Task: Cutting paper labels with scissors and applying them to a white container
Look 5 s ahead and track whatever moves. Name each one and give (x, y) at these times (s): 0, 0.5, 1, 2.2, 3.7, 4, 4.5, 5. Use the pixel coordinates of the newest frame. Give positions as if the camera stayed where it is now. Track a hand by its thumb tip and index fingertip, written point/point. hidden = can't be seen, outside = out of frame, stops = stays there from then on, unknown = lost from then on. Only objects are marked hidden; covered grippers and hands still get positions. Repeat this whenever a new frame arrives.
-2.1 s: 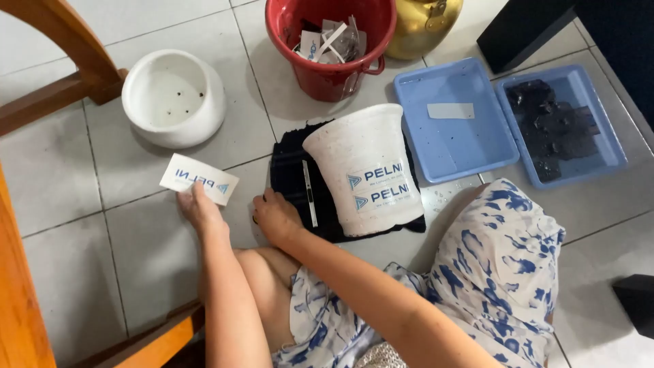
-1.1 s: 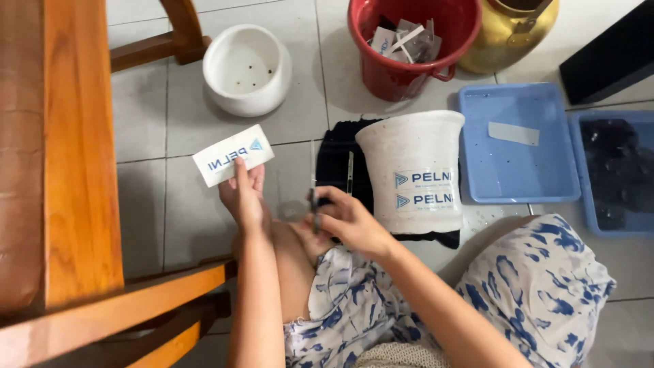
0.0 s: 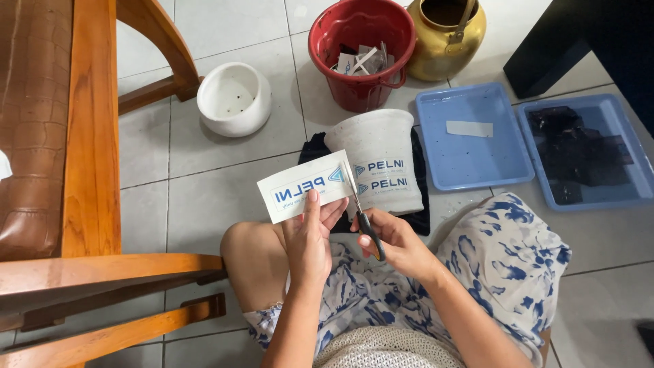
PELNI paper label: (306, 186) (324, 193) (303, 182) (323, 187) (342, 195) (346, 199) (341, 198) (350, 203)
black and yellow scissors: (361, 212) (374, 210) (363, 212) (358, 225) (372, 219) (373, 215) (367, 208) (370, 203)
left hand: (310, 183)/(319, 180) (332, 195)/(324, 180) (306, 189)/(301, 182) (320, 192)/(320, 198) (348, 198)/(341, 212) (352, 200)/(347, 213) (339, 201)/(339, 207) (350, 206)/(347, 206)
right hand: (354, 238)/(349, 231) (366, 230)/(359, 223) (356, 234)/(355, 235) (354, 253)/(352, 193) (363, 240)/(375, 179) (367, 235)/(377, 177) (365, 229)/(373, 177) (362, 222)/(374, 174)

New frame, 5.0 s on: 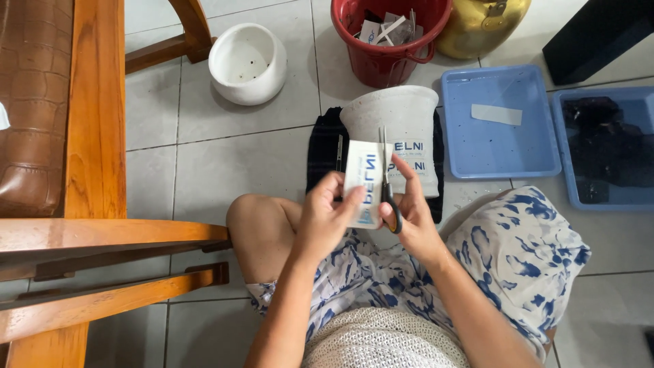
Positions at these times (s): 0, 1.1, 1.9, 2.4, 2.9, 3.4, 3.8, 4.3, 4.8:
PELNI paper label: (366, 184) (319, 166) (333, 169) (329, 168) (309, 141) (326, 145) (327, 147) (343, 153) (352, 156)
black and yellow scissors: (386, 186) (375, 198) (380, 193) (378, 193) (368, 203) (370, 204) (371, 206) (377, 202) (379, 198)
left hand: (366, 188)/(362, 187) (311, 167)/(296, 156) (363, 170)/(360, 171) (358, 168)/(355, 166) (314, 159)/(321, 163) (330, 166)/(332, 171) (330, 168)/(333, 171) (345, 176)/(346, 182) (355, 178)/(353, 182)
right hand: (377, 205)/(393, 155) (374, 224)/(382, 167) (375, 219)/(388, 161) (374, 219)/(390, 162) (364, 227)/(375, 169) (368, 231)/(375, 169) (371, 234)/(375, 170) (375, 232)/(379, 168) (376, 228)/(384, 164)

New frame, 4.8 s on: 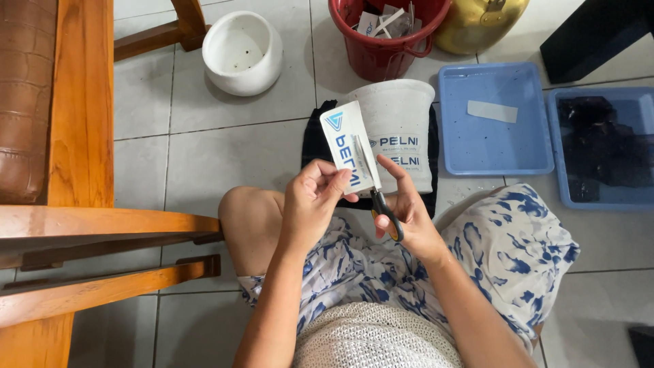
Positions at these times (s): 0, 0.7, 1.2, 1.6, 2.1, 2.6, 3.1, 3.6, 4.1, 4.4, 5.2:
PELNI paper label: (348, 148) (343, 161) (358, 175) (366, 181) (358, 174) (263, 136) (266, 134) (264, 125) (230, 134) (235, 126) (489, 103)
black and yellow scissors: (375, 192) (371, 198) (378, 191) (387, 187) (379, 181) (376, 183) (354, 223) (390, 4) (282, 125) (275, 134) (279, 143)
thin trimmed paper strip: hidden hidden hidden hidden hidden (322, 198) (332, 203) outside hidden hidden outside
left hand: (351, 171)/(349, 175) (338, 160)/(337, 176) (357, 175)/(349, 190) (366, 180)/(358, 197) (358, 173)/(351, 190) (261, 135)/(273, 149) (263, 134)/(274, 146) (264, 133)/(269, 129) (232, 141)/(242, 146) (232, 130)/(245, 137) (319, 144)/(319, 146)
right hand: (371, 222)/(381, 158) (365, 226)/(377, 160) (372, 220)/(383, 155) (382, 214)/(388, 151) (377, 206)/(377, 167) (364, 193)/(371, 163) (348, 238)/(354, 229) outside/(378, 3) (278, 136)/(297, 126) (265, 150)/(269, 151) (502, 123)/(500, 104)

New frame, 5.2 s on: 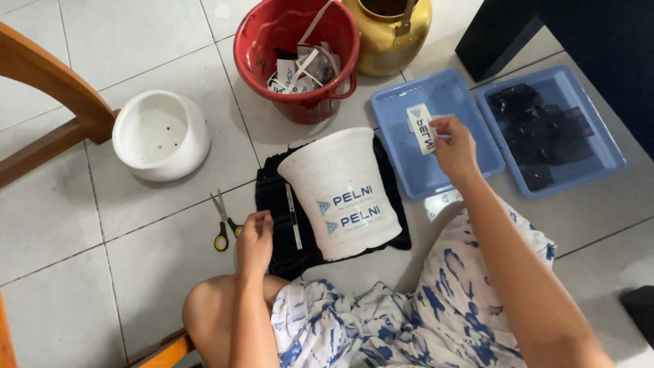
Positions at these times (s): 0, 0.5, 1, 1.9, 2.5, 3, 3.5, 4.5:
PELNI paper label: (422, 129) (413, 156) (418, 146) (414, 142) (429, 127) stops
thin trimmed paper strip: (317, 22) (317, 22) (317, 22) (317, 22) (317, 22) (317, 22) (304, 24) (315, 75)
blank white rectangular backing paper: (433, 121) (433, 121) (433, 121) (433, 121) (441, 101) (452, 47) (287, 81) (287, 81)
left hand: (267, 215)/(268, 214) (283, 218)/(278, 211) (284, 217)/(279, 211) (285, 217)/(280, 212) (283, 215)/(280, 213) (285, 215)/(280, 210) (283, 213)/(282, 211) (261, 200)/(262, 195)
right hand: (440, 142)/(432, 124) (421, 165)/(411, 142) (409, 156)/(430, 134) (410, 143)/(417, 129) (440, 102)/(447, 86) (485, 50)/(475, 29) (320, 48)/(325, 49) (356, 86)/(352, 54)

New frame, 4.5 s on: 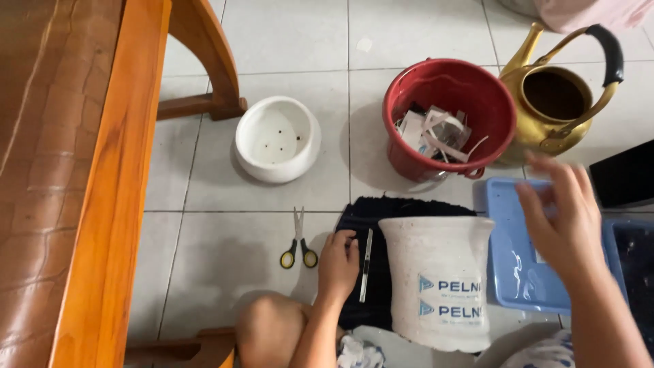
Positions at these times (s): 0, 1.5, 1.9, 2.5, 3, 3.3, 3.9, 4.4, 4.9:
PELNI paper label: (538, 231) (538, 231) (538, 231) (542, 246) (524, 249) (518, 245) (510, 242) (508, 249) (522, 255)
small round white paper scrap: (365, 45) (381, 34) (376, 33) (444, 42) (449, 138) hidden hidden hidden hidden
left hand: (353, 240)/(353, 234) (367, 45)/(358, 45) (359, 45)/(356, 45) (398, 46)/(393, 45) (418, 114)/(412, 103) (504, 129)/(500, 96) (525, 289)/(517, 256) (540, 293)/(533, 257) (546, 297)/(535, 254)

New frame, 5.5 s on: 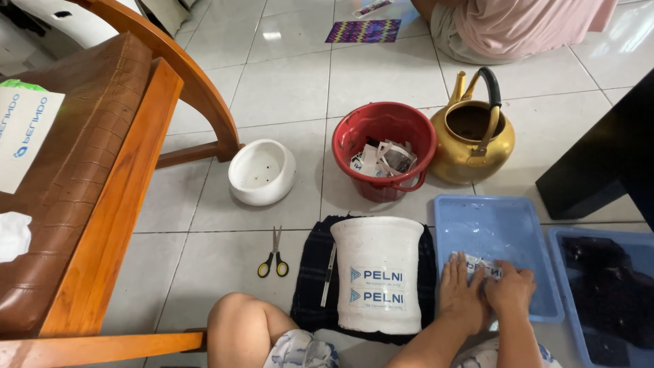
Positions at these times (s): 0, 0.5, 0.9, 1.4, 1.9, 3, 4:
PELNI paper label: (478, 268) (469, 255) stops
left hand: (489, 305)/(481, 264) (480, 280)/(487, 273) (490, 281)/(487, 276) (486, 278)/(482, 278) (487, 277)/(485, 277) (488, 275)/(486, 276) (489, 283)/(488, 277)
right hand: (495, 277)/(499, 264) (495, 277)/(496, 279) (494, 274)/(492, 275) (492, 274)/(492, 275) (497, 272)/(496, 274) (496, 271)/(494, 273) (491, 277)/(492, 280)

